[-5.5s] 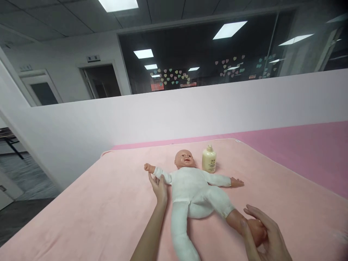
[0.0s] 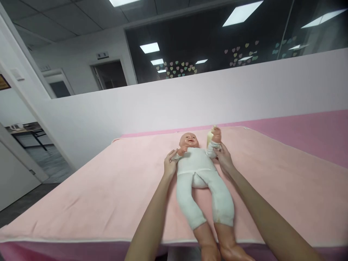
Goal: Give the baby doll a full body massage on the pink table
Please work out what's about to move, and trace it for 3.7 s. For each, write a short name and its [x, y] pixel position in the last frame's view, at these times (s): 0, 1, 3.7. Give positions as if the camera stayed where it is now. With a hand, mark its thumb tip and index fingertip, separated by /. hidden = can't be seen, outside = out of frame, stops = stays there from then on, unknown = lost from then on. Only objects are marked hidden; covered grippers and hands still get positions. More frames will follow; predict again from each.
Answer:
left hand: [178, 160]/[177, 151] [173, 160]/[172, 148] [172, 160]/[166, 148]
right hand: [213, 150]/[214, 143] [215, 157]/[211, 147] [217, 156]/[215, 148]

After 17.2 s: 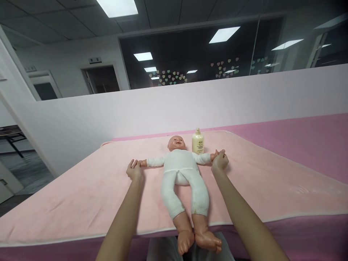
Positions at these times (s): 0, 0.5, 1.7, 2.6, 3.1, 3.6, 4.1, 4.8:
left hand: [140, 162]/[134, 160] [142, 161]/[137, 160] [142, 160]/[138, 160] [141, 160]/[139, 159] [146, 161]/[142, 159] [141, 162]/[143, 159] [140, 162]/[141, 159] [141, 163]/[140, 160]
right hand: [224, 151]/[218, 154] [215, 149]/[214, 153] [209, 150]/[211, 151] [216, 149]/[212, 153] [212, 151]/[212, 153] [208, 151]/[211, 153] [211, 152]/[214, 155] [210, 153]/[213, 155]

